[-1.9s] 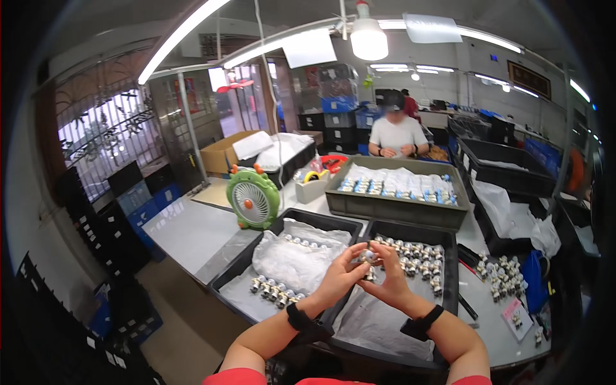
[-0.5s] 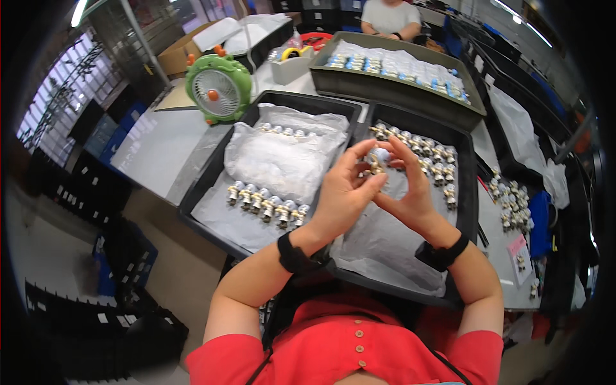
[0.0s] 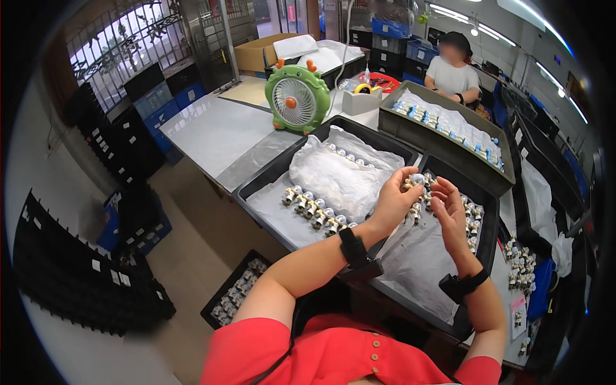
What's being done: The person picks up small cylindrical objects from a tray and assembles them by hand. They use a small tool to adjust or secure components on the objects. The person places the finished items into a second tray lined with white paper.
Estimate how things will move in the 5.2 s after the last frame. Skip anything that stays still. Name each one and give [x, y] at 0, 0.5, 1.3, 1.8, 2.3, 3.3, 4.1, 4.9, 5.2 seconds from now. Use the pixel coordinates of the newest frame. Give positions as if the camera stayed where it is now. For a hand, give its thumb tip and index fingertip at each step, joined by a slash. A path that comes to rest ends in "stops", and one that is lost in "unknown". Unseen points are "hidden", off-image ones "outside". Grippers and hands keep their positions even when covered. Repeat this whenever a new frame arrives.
small white-haired figurine: [414, 184] [421, 179] [426, 200] [430, 205] [427, 202] [427, 201] [419, 191] [294, 169] [299, 162]
left hand: [421, 186]/[417, 171] [430, 184]/[426, 161] [424, 192]/[422, 176] [423, 190]/[436, 192] [410, 183]/[431, 191] [410, 181]/[430, 189] [424, 191]/[427, 179] [289, 182]/[296, 160] [300, 175]/[303, 147]
right hand: [432, 201]/[438, 178] [448, 190]/[448, 171] [413, 222]/[431, 184] [409, 227]/[433, 185] [409, 226]/[434, 184] [409, 226]/[432, 184] [421, 213]/[434, 181] [427, 208]/[431, 189] [426, 209]/[428, 193]

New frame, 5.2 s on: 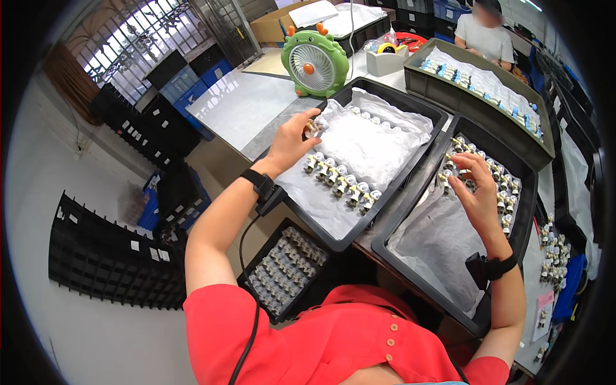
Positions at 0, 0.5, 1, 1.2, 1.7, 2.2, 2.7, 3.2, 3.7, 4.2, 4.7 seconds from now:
small white-haired figurine: [311, 128] [300, 138] [300, 149] [300, 149] [304, 150] [297, 151] [302, 142] [308, 153] stops
left hand: [317, 141]/[317, 112] [291, 145]/[307, 120] [297, 151]/[293, 118] [297, 151]/[296, 122] [300, 153]/[300, 125] [294, 151]/[295, 131] [295, 145]/[305, 136] [305, 148]/[310, 145] [332, 80]/[335, 67] [332, 34]/[320, 22] [309, 33]/[304, 28]
right hand: [453, 179]/[455, 160] [449, 183]/[451, 167] [448, 185]/[447, 170] [447, 186]/[447, 171] [446, 188]/[445, 173] [444, 193]/[443, 177] [443, 195]/[442, 180] [442, 197]/[442, 182] [442, 200]/[441, 187] [442, 205]/[442, 192] [438, 213]/[437, 198]

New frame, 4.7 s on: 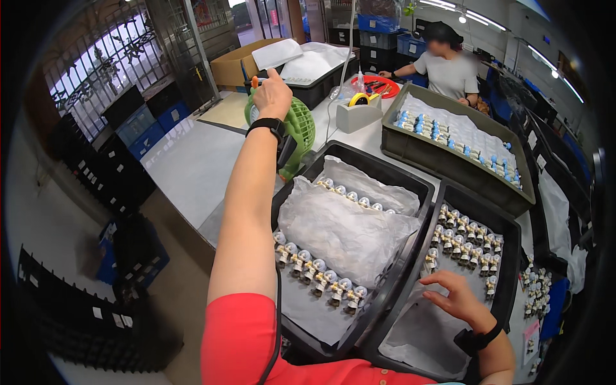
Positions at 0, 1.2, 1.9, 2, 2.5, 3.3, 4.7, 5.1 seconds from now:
green desk fan: [284, 127] [244, 153] [244, 146] [245, 146] [247, 149] [261, 139] [276, 120] [278, 116]
left hand: [276, 84]/[271, 78] [267, 137]/[270, 128] [268, 144]/[268, 142] [274, 140]/[273, 141] [255, 118]/[248, 108] [231, 96]/[226, 100] [296, 123]/[279, 138] [307, 132]/[290, 142]
right hand: [426, 297]/[425, 283] [442, 306]/[442, 289] [450, 301]/[450, 286] [450, 300]/[450, 285] [446, 299]/[444, 284] [444, 295]/[442, 280] stops

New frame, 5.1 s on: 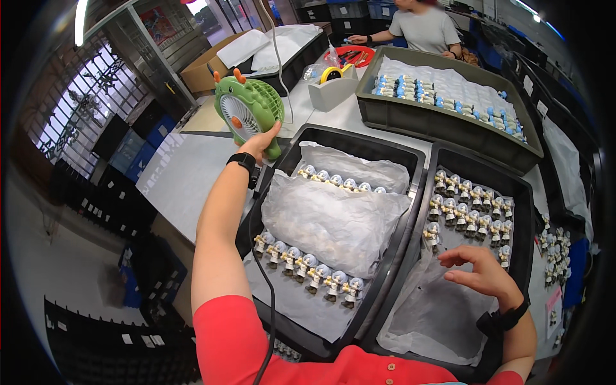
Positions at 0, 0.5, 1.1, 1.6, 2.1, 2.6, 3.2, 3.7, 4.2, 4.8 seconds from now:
white tissue paper sheet: [332, 222] [332, 222] [332, 222] [332, 222] [332, 222] [329, 224] [306, 305] [297, 295] [299, 283] [285, 290]
left hand: [280, 121]/[269, 134] [291, 121]/[285, 128] [386, 211]/[399, 185] [451, 249]/[456, 238] [457, 259]/[463, 248] [276, 181]/[280, 158] [311, 272]/[324, 248] [284, 306]/[288, 289] [267, 283]/[262, 266] [322, 316]/[325, 298]
right hand: [447, 278]/[444, 259] [446, 276]/[442, 257] [466, 224]/[462, 212] [443, 243]/[441, 227] [436, 229]/[432, 210] [397, 203]/[400, 192] [354, 350]/[355, 342] [325, 330]/[336, 315] [341, 331]/[346, 320] [444, 269]/[437, 245]

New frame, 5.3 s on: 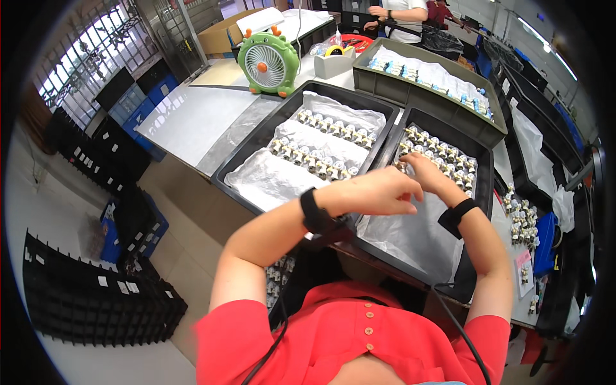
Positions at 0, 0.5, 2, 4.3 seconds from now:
small white-haired figurine: [401, 166] [404, 170] [402, 148] [406, 155]
left hand: [412, 211]/[416, 200] [401, 159]/[405, 158] [402, 159]/[398, 130] [405, 150]/[407, 141]
right hand: [405, 180]/[401, 160] [398, 180]/[401, 155] [395, 171]/[407, 132] [495, 183]/[493, 158]

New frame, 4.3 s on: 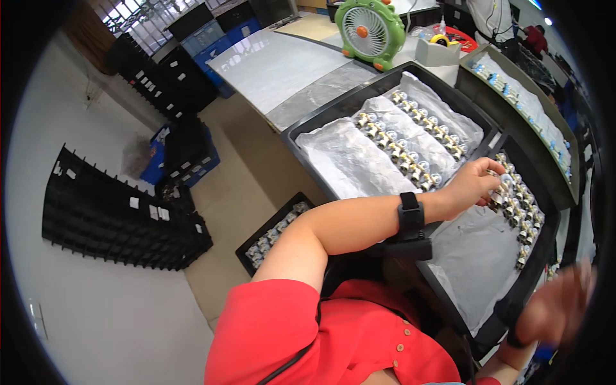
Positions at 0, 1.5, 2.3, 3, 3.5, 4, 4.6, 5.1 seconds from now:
small white-haired figurine: [494, 185] [506, 188] [506, 190] [484, 186] [379, 217] [381, 222] [384, 223] hidden
small white-haired figurine: hidden hidden hidden hidden hidden hidden [501, 196] [506, 182]
left hand: [496, 180]/[499, 170] [490, 177]/[494, 163] [495, 181]/[502, 183] [483, 175]/[485, 165] [379, 220]/[380, 204] [377, 224]/[379, 212] [424, 187]/[426, 176] [491, 206]/[492, 191]
right hand: [565, 267]/[575, 243] [477, 204]/[512, 165] [475, 206]/[517, 166] [478, 210]/[515, 162] [499, 188]/[514, 161] [511, 180]/[515, 167] [494, 202]/[506, 181] [500, 189]/[519, 162]

